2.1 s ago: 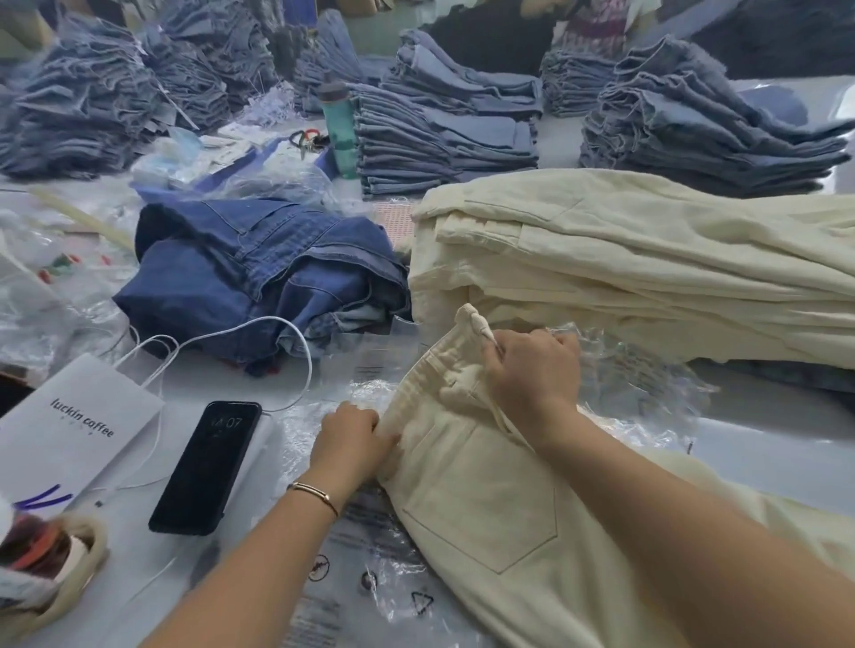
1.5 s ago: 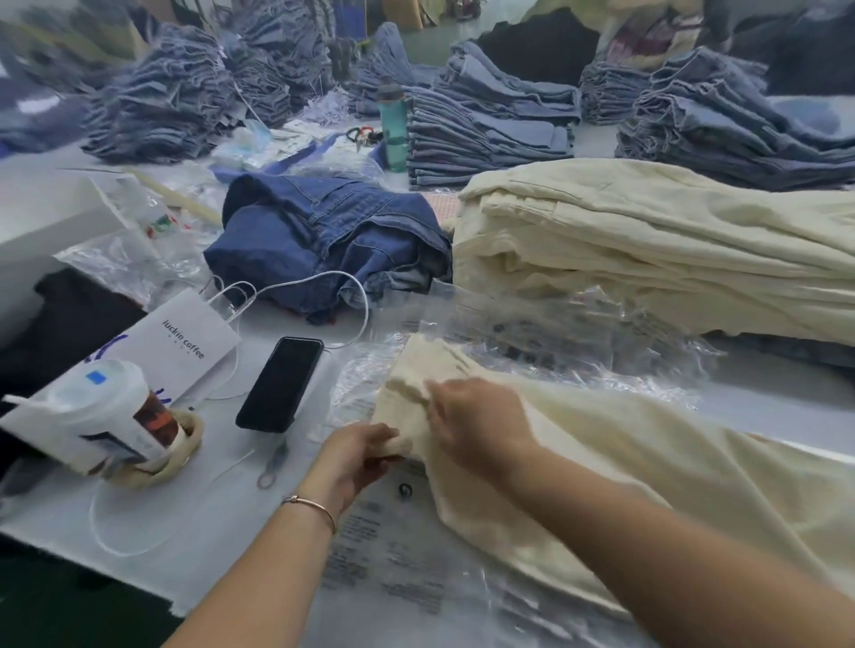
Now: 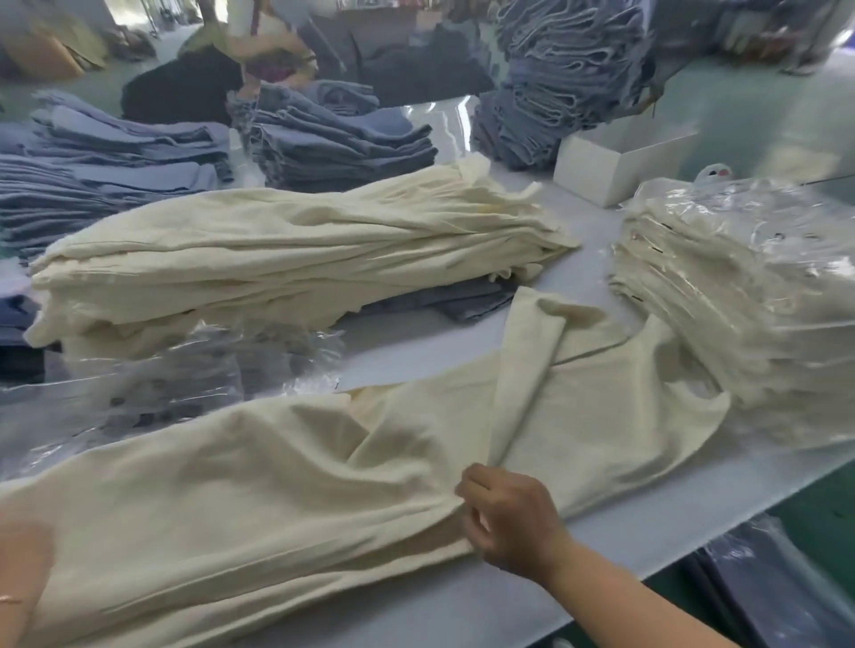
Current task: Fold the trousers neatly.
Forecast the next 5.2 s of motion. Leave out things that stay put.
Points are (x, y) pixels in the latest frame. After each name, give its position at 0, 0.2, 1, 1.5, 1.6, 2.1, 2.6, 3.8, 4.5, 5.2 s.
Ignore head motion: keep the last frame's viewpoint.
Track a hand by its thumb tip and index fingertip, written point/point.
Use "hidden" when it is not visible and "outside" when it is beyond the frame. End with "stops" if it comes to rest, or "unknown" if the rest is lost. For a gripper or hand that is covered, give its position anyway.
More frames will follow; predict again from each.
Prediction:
beige trousers: (334, 488) (391, 468) (513, 427) (500, 374) (506, 385) (431, 406) (425, 432) (391, 455) (363, 467) (368, 466)
left hand: (46, 459)/(44, 451) (311, 396)/(287, 368) (578, 286)/(572, 306) (570, 138)/(574, 126) (598, 174)/(590, 179) (642, 360)/(639, 332) (657, 404)/(654, 393) (425, 469)/(416, 470) (273, 384)/(263, 391) (325, 483)/(309, 460)
right hand: (473, 512)/(474, 512) (580, 423)/(580, 391) (590, 405)/(607, 354) (529, 373)/(527, 326) (543, 363)/(544, 323) (631, 376)/(632, 375) (639, 401)/(636, 388) (632, 398)/(633, 358) (458, 385)/(464, 350) (428, 455)/(421, 416)

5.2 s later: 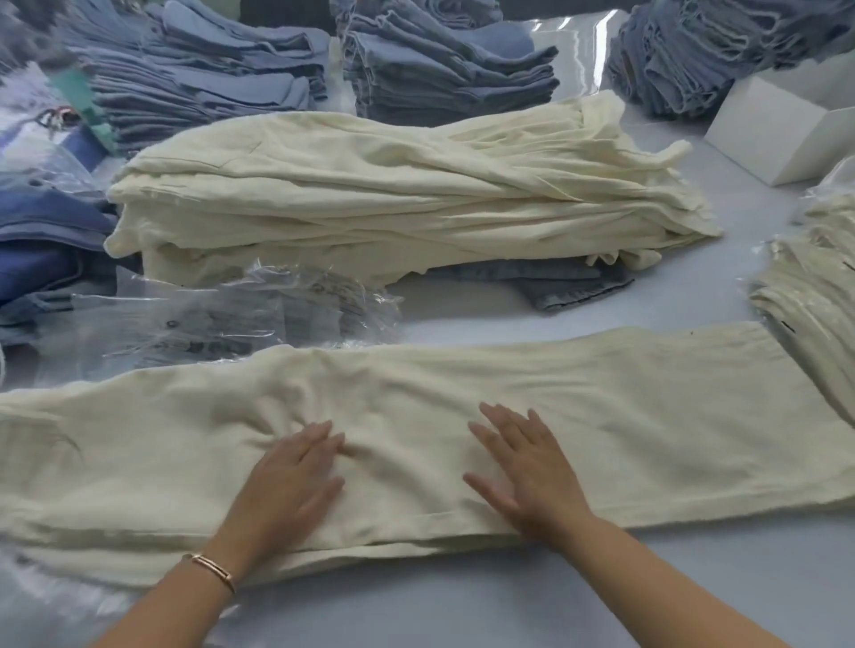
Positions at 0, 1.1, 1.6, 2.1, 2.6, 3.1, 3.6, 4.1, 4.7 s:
beige trousers: (407, 448) (407, 448) (407, 448) (445, 436) (447, 435) (424, 446) (331, 460) (296, 459) (269, 459)
left hand: (346, 472)/(339, 433) (149, 553)/(182, 511) (182, 498)/(161, 457) (392, 441)/(365, 402) (583, 472)/(545, 461) (568, 479)/(556, 434) (369, 392)/(420, 400) (300, 444)/(313, 429) (376, 463)/(352, 414)
right hand: (464, 470)/(467, 418) (410, 516)/(419, 450) (610, 486)/(628, 431) (829, 513)/outside (842, 477)/(847, 482) (825, 429)/(827, 450) (469, 402)/(464, 399) (453, 576)/(444, 484) (501, 419)/(494, 419)

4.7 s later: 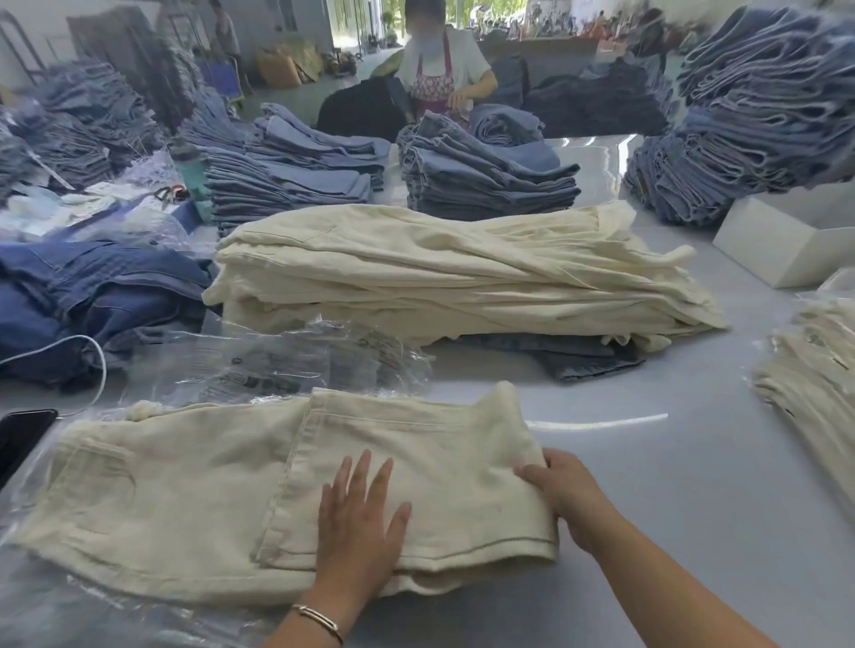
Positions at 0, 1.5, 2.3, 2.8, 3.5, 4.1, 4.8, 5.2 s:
beige trousers: (307, 488) (432, 498) (419, 495) (502, 494) (572, 506) (564, 505) (566, 490) (570, 486)
left hand: (404, 496)/(387, 451) (236, 536)/(236, 550) (221, 483)/(209, 498) (476, 452)/(479, 408) (509, 506)/(505, 463) (497, 418)/(451, 406) (478, 462)/(436, 430) (481, 462)/(435, 425)
right hand: (518, 467)/(511, 467) (447, 493)/(464, 444) (386, 497)/(400, 446) (534, 377)/(488, 375) (685, 491)/(683, 462) (592, 499)/(588, 471) (450, 422)/(473, 408) (457, 398)/(484, 402)

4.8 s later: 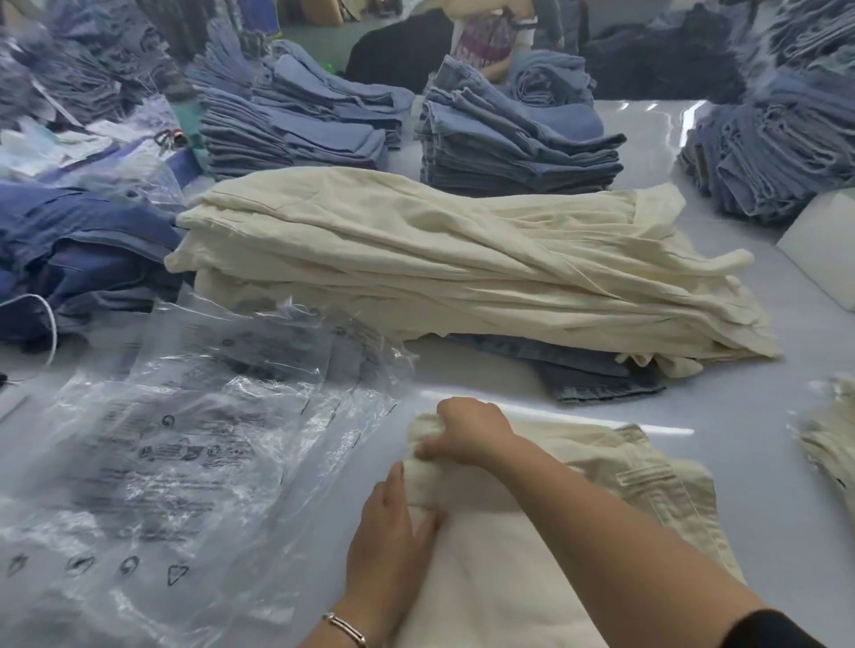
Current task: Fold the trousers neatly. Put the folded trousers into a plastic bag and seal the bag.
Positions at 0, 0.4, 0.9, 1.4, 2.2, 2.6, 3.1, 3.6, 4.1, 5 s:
beige trousers: (541, 541) (547, 539) (543, 534) (541, 525) (559, 512) (563, 524) (534, 551) (542, 558) (542, 558) (526, 531)
clear plastic bag: (160, 488) (160, 488) (160, 488) (160, 488) (160, 488) (160, 488) (158, 497) (197, 504) (202, 508) (222, 491)
left hand: (438, 499)/(397, 451) (441, 500)/(395, 448) (449, 551)/(417, 484) (429, 488)/(403, 438) (395, 588)/(405, 545) outside/(136, 580) (123, 582)/(128, 597) (211, 594)/(215, 568) outside (421, 558)/(381, 533)
right hand: (414, 444)/(444, 430) (425, 418)/(460, 423) (421, 443)/(446, 440) (435, 405)/(461, 401) (464, 578)/(470, 564) outside/(455, 603) outside/(403, 602) (270, 622)/(277, 634) (394, 605)/(397, 619) (511, 487)/(515, 434)

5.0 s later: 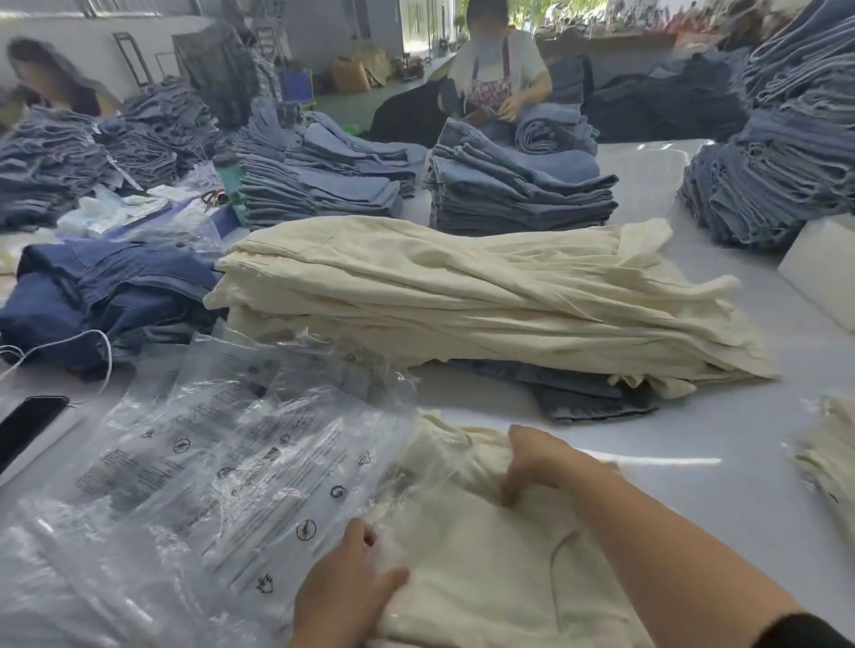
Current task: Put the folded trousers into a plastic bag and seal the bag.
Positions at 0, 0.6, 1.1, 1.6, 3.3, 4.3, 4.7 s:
beige trousers: (514, 541) (513, 577) (569, 541) (382, 632) hidden hidden hidden
clear plastic bag: (240, 501) (240, 502) (212, 499) (207, 533) hidden (552, 448) (522, 491)
left hand: (412, 560)/(377, 537) (404, 541)/(377, 539) (298, 468)/(284, 496) (327, 535)/(338, 544) unknown
right hand: (502, 499)/(508, 451) outside/(441, 553) (557, 532)/(554, 488) (365, 633)/(368, 534) unknown

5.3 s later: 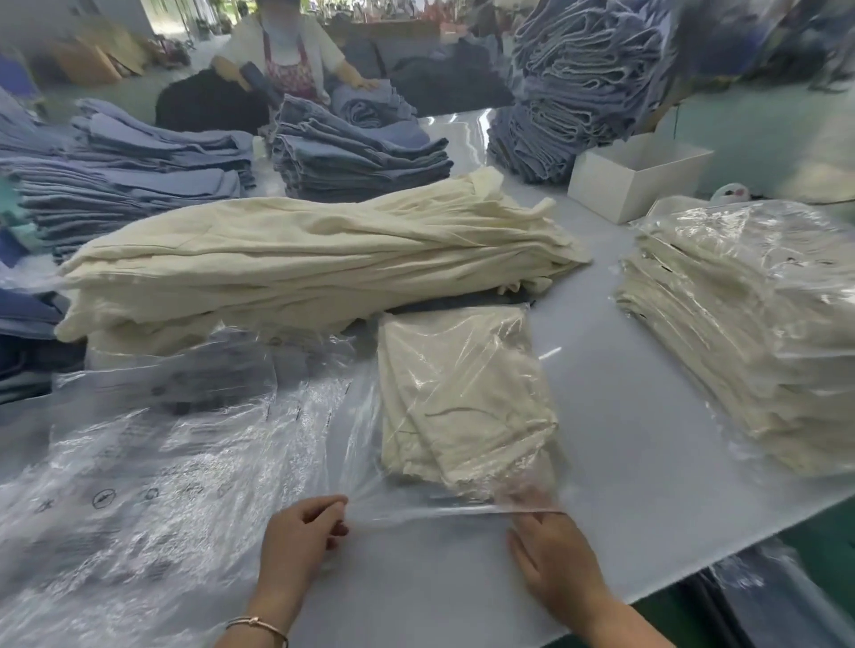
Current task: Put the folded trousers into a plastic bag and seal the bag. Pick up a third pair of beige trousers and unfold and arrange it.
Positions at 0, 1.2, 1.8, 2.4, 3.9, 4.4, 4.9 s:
beige trousers: (465, 401) (464, 403) (461, 406) (501, 401) (750, 203) hidden hidden
clear plastic bag: (457, 417) (462, 421) (456, 423) (498, 398) (748, 199) hidden hidden
left hand: (340, 508)/(347, 502) (359, 527)/(346, 545) (319, 506)/(318, 525) (461, 424)/(457, 433) (501, 353)/(499, 361) (212, 285)/(205, 267) (178, 235)/(194, 228)
right hand: (518, 528)/(504, 487) (386, 525)/(391, 533) (594, 500)/(595, 509) (553, 421)/(547, 407) (568, 328)/(550, 311) (331, 268)/(333, 224) (335, 216)/(335, 218)

